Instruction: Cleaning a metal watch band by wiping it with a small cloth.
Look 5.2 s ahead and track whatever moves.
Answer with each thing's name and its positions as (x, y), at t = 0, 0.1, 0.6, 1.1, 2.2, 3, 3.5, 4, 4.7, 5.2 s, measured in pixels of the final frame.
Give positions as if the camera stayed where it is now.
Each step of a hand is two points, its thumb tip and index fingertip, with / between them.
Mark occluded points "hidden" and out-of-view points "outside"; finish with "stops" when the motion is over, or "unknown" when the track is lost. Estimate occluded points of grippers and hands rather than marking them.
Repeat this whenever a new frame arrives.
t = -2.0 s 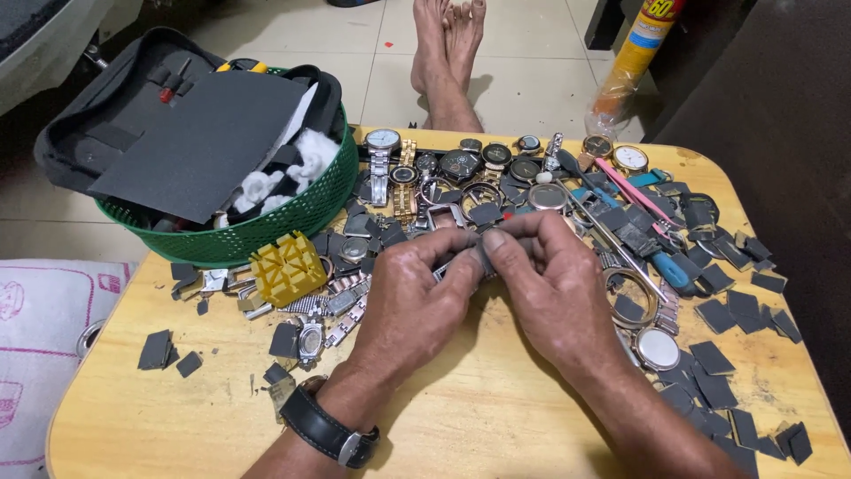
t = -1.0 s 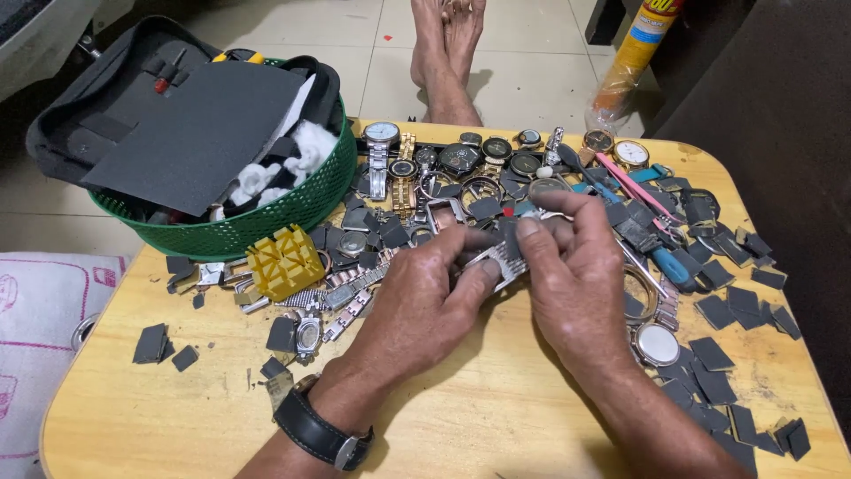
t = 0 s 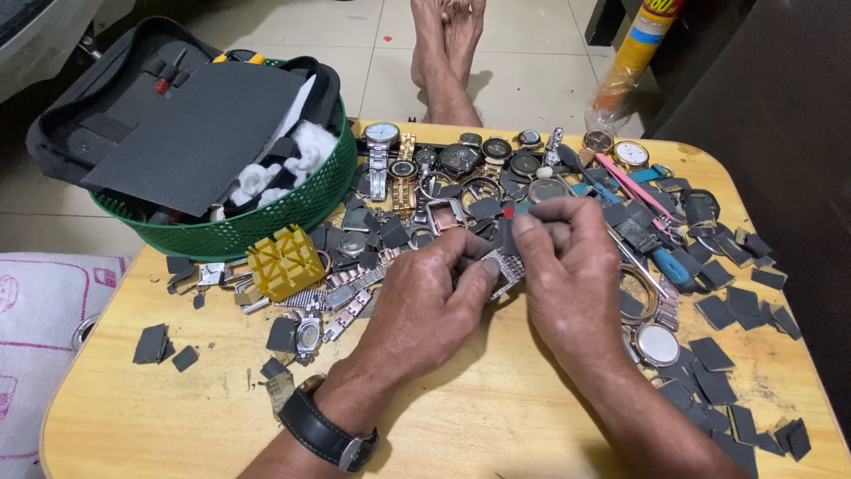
silver metal watch band with case: (504, 267) (501, 237) (500, 271) (500, 267) (500, 265) (505, 266) (506, 267) (502, 263) (496, 260) (492, 268)
small dark gray abrasive cloth: (507, 237) (485, 259) (503, 243) (506, 240) (508, 237) (507, 235) (508, 234) (508, 234) (501, 240) (496, 245)
left hand: (489, 271)/(495, 276) (481, 260)/(486, 266) (486, 272)/(494, 277) (489, 271)/(495, 274) (486, 265)/(494, 265) (489, 272)/(496, 274) (489, 269)/(495, 277) (484, 266)/(491, 269) (484, 264)/(491, 259) (485, 263)/(489, 260)
right hand: (523, 228)/(535, 212) (492, 250)/(513, 205) (514, 236)/(530, 210) (517, 233)/(533, 204) (519, 234)/(530, 202) (524, 228)/(533, 211) (524, 228)/(532, 211) (520, 230)/(532, 211) (515, 233)/(517, 213) (507, 243)/(515, 206)

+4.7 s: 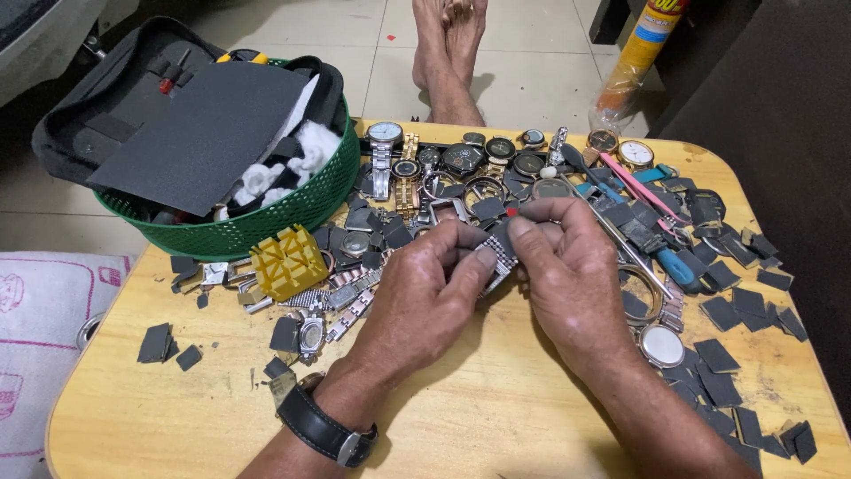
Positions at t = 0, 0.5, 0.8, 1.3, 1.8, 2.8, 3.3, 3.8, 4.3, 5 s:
silver metal watch band with case: (499, 259) (495, 267) (495, 276) (490, 251) (494, 268) (505, 273) (494, 278) (496, 279) (499, 270) (498, 265)
small dark gray abrasive cloth: (504, 239) (499, 245) (491, 240) (501, 253) (500, 244) (498, 238) (487, 243) (490, 245) (492, 233) (501, 219)
right hand: (518, 232)/(520, 212) (509, 242)/(518, 206) (501, 243)/(501, 219) (510, 245)/(515, 198) (511, 242)/(521, 201) (510, 235)/(517, 199) (499, 242)/(502, 226) (502, 249)/(505, 204) (502, 227)/(509, 206) (500, 231)/(506, 205)

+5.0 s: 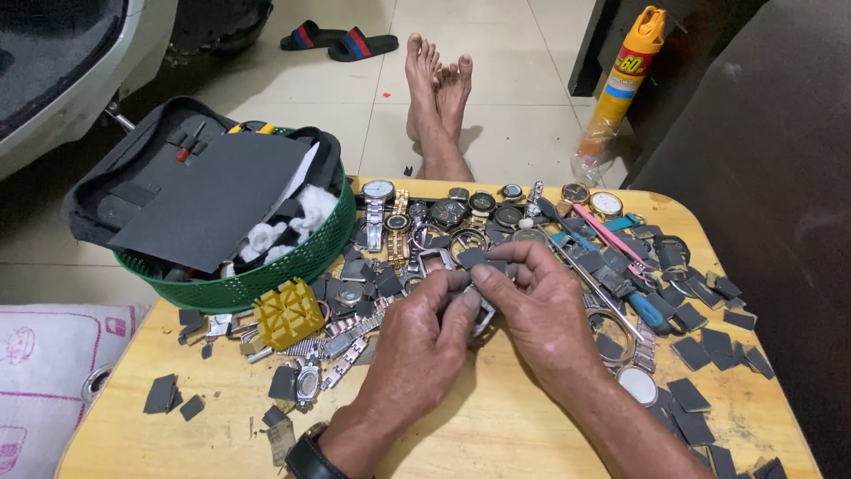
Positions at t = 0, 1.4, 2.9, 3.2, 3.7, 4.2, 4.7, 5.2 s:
left hand: (472, 303)/(484, 293) (480, 304)/(484, 306) (462, 300)/(476, 282) (471, 299)/(478, 277) (473, 301)/(478, 290) (473, 303)/(479, 304) stops
right hand: (483, 281)/(488, 257) (486, 278)/(502, 243) (473, 275)/(488, 246) (481, 270)/(481, 254) (497, 268)/(508, 247) (495, 274)/(509, 247) (498, 268)/(507, 249) (497, 265)/(497, 249)

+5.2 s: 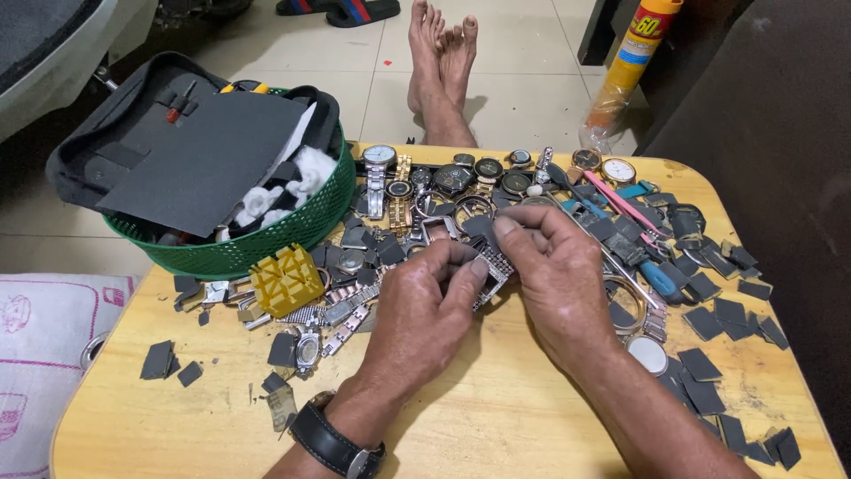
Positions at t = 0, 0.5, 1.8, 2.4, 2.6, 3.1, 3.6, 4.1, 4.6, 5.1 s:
silver metal watch band with case: (495, 265) (485, 263) (480, 247) (479, 248) (485, 255) (490, 273) (486, 261) (493, 265) stops
small dark gray abrasive cloth: (493, 236) (489, 256) (490, 262) (490, 262) (499, 236) (488, 247) (496, 252) (497, 240) (494, 251) (498, 240)
left hand: (477, 266)/(484, 267) (467, 261)/(479, 266) (465, 258)/(474, 250) (467, 261)/(478, 254) (471, 264)/(481, 263) (474, 262)/(483, 264) (471, 260)/(482, 261) (475, 263)/(484, 267) stops
right hand: (504, 230)/(504, 214) (492, 249)/(503, 208) (497, 253)/(509, 194) (496, 252)/(505, 200) (508, 234)/(519, 205) (497, 235)/(514, 208) (495, 242)/(510, 205) (510, 229)/(525, 202) (499, 238)/(514, 203) (508, 230)/(520, 201)

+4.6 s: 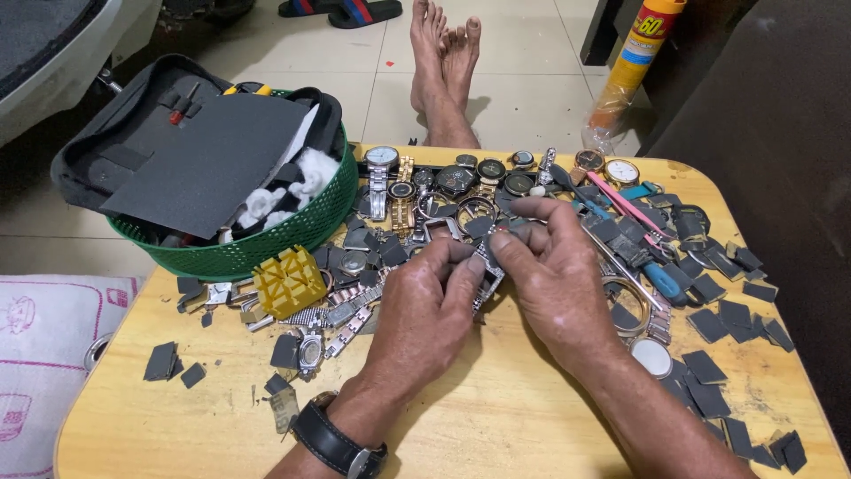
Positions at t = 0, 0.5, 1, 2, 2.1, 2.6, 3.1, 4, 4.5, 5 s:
silver metal watch band with case: (488, 266) (494, 265) (491, 273) (488, 259) (485, 250) (485, 257) (478, 246) (494, 256) (478, 248) (488, 252)
small dark gray abrasive cloth: (495, 251) (499, 241) (490, 245) (499, 243) (497, 262) (495, 248) (486, 255) (505, 237) (489, 253) (501, 236)
right hand: (500, 238)/(515, 204) (509, 231)/(521, 202) (493, 235)/(508, 209) (505, 237)/(522, 202) (498, 243)/(518, 195) (499, 232)/(519, 194) (489, 243)/(507, 202) (510, 224)/(523, 212) (490, 243)/(506, 210) (507, 228)/(513, 209)

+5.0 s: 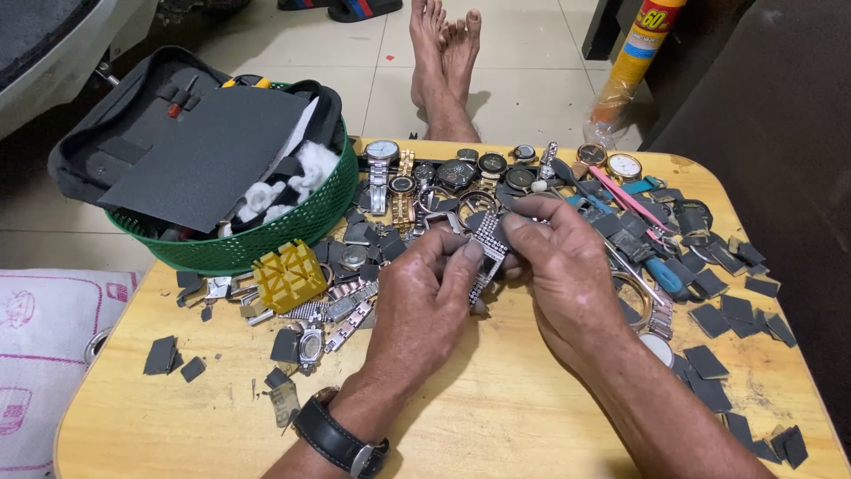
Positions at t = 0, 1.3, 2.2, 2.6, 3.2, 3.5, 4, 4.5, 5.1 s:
small dark gray abrasive cloth: (501, 232) (505, 235) (503, 232) (501, 239) (507, 229) (509, 227) (492, 236) (481, 260) (480, 250)
right hand: (507, 223)/(514, 203) (502, 227)/(521, 201) (507, 219)/(527, 205) (497, 227)/(514, 201) (510, 216)/(529, 205) (511, 215)/(530, 201) (498, 225)/(513, 208) (479, 244)/(499, 206) (485, 236)/(507, 207)

